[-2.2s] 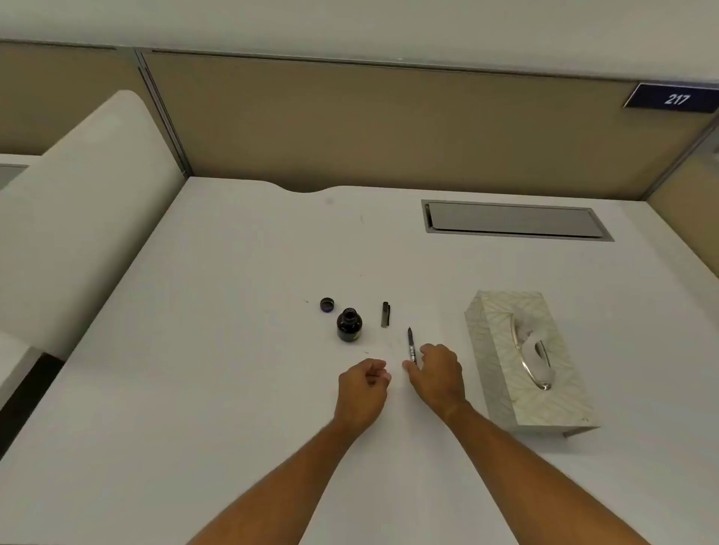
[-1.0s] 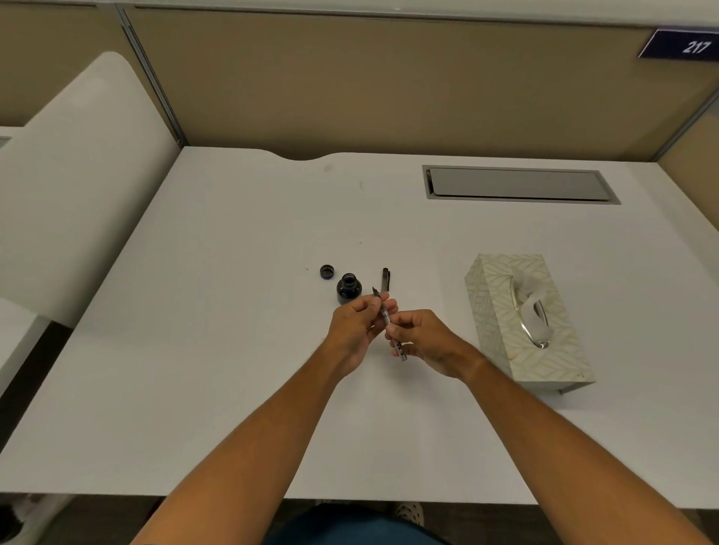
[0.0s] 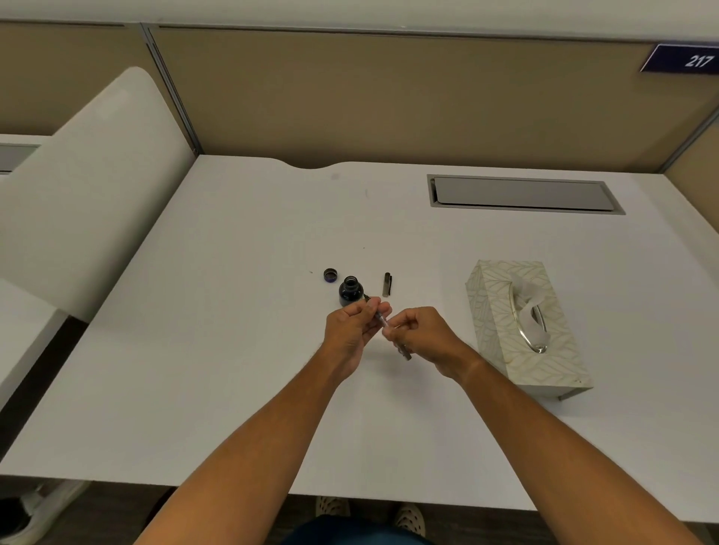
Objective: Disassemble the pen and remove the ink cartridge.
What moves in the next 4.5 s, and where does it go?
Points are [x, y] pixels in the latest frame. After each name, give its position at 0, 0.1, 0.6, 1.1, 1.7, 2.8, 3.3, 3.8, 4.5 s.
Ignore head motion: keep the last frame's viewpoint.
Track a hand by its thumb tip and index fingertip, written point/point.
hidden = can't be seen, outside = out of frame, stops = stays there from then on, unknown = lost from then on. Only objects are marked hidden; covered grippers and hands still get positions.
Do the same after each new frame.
pen nib section with red-tipped ink cartridge: [379, 316] [380, 316] [377, 317] [376, 315] [370, 310] [357, 297] [360, 302] [370, 320] [371, 311]
silver patterned pen barrel: [400, 346] [401, 346] [397, 346] [396, 343] [390, 338] [385, 332] [406, 317] [400, 314] hidden
left hand: [374, 302]/[382, 301] [374, 302]/[382, 301] [370, 300]/[377, 298] [367, 299]/[374, 296] [363, 296]/[370, 294] [350, 280]/[356, 279] [350, 284]/[356, 282] [362, 299]/[368, 300] [357, 289]/[365, 289]
right hand: [383, 328]/[384, 331] [382, 326]/[383, 330] [385, 331]/[382, 336] [379, 324]/[377, 330] [379, 326]/[373, 333] [380, 331]/[380, 329] [400, 315]/[403, 319] [395, 313]/[402, 321] [378, 308]/[373, 293]

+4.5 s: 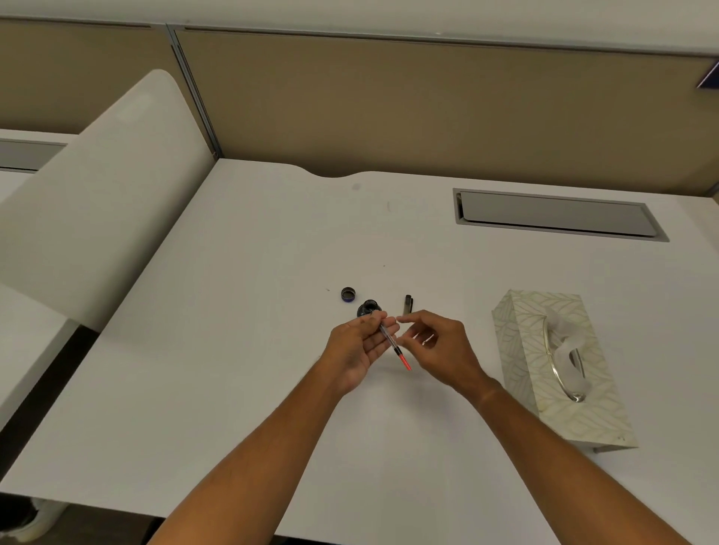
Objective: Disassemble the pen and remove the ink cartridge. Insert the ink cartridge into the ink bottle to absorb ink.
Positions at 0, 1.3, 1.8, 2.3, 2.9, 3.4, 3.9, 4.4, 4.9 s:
pen nib section with red-tipped ink cartridge: [392, 342] [379, 292] [375, 297] stops
left hand: [378, 317]/[386, 317] [377, 298]/[380, 285] [379, 301]/[376, 288] stops
right hand: [399, 339]/[395, 323] [380, 290]/[384, 285] [382, 294]/[383, 285] [382, 295]/[384, 285] [379, 296]/[380, 289] [377, 297]/[380, 289] [385, 295]/[384, 281] [384, 292]/[384, 284] [381, 291]/[385, 287]

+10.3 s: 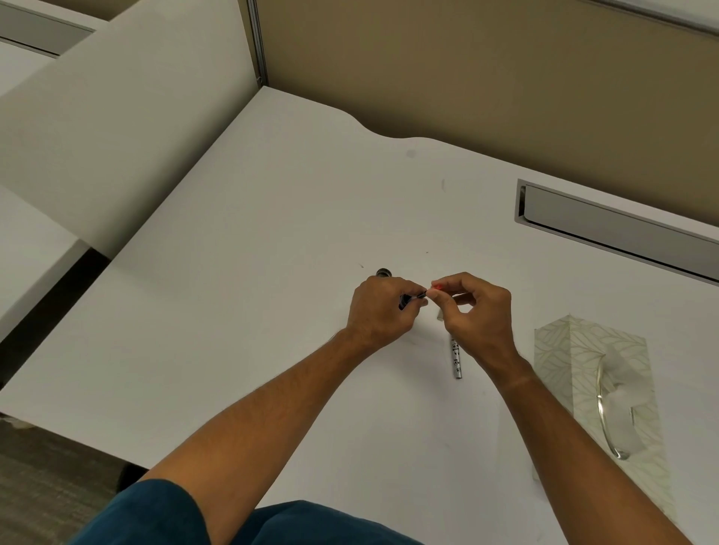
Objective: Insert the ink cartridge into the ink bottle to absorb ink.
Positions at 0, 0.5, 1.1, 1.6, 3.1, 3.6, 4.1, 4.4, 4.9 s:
pen nib section with red-tipped ink cartridge: [418, 296] [417, 295] [417, 295] [417, 294] [442, 296] [443, 295] [443, 293] [467, 290] [476, 322]
left hand: [422, 296]/[423, 289] [422, 295]/[425, 288] [422, 296]/[424, 289] [422, 295]/[424, 288] [399, 304]/[409, 278] [399, 303]/[410, 279] [400, 301]/[409, 276] [396, 295]/[395, 276] [475, 307]/[481, 310]
right hand: [432, 291]/[435, 285] [432, 291]/[436, 285] [433, 290]/[432, 281] [433, 289]/[434, 284] [464, 287]/[466, 279] [464, 284]/[472, 280] [473, 283]/[478, 280] [503, 302]/[505, 299] [492, 350]/[489, 348]

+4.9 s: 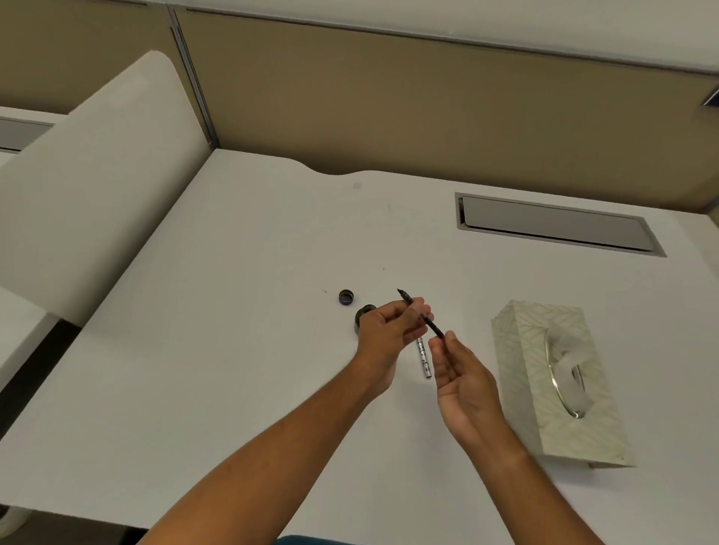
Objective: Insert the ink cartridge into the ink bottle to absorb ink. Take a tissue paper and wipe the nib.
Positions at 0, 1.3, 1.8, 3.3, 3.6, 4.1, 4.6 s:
pen nib section with red-tipped ink cartridge: [425, 318] [449, 352] [451, 354] [440, 357] stops
white tissue sheet: [568, 360] [577, 359] [612, 316] [464, 349] [466, 355] stops
left hand: [420, 305]/[427, 307] [453, 333]/[453, 338] [456, 335]/[455, 340] [449, 341]/[449, 349] [443, 343]/[445, 350] [442, 347]/[450, 354] [443, 348]/[452, 352]
right hand: [444, 341]/[441, 339] [579, 362]/[583, 382] [641, 330]/[637, 341] [473, 328]/[456, 319] [465, 336]/[439, 327] [456, 338]/[446, 322] [455, 343]/[445, 328]

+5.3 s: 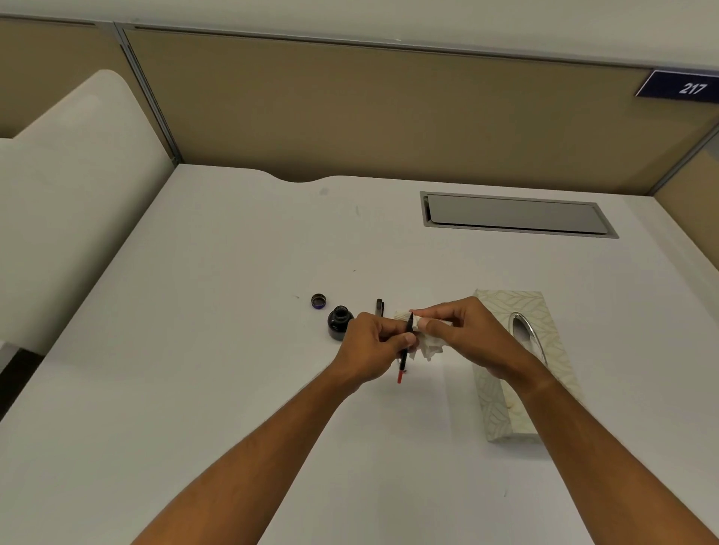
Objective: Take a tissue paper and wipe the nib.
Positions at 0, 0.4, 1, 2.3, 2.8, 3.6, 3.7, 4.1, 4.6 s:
white tissue sheet: [426, 339] [426, 342] [434, 341] [436, 341] [440, 344] [438, 338] [439, 338] [437, 323] [438, 313]
left hand: [407, 336]/[415, 336] [412, 339]/[414, 337] [404, 340]/[421, 348] [406, 336]/[427, 341] [409, 339]/[428, 345] [410, 337]/[420, 334] [410, 335]/[421, 332] stops
right hand: [418, 321]/[408, 318] [414, 324]/[410, 319] [420, 332]/[411, 326] [430, 320]/[421, 318] [432, 323]/[419, 323] [436, 326]/[425, 317] [437, 324]/[423, 316] [436, 334]/[428, 309] [429, 321]/[424, 310]

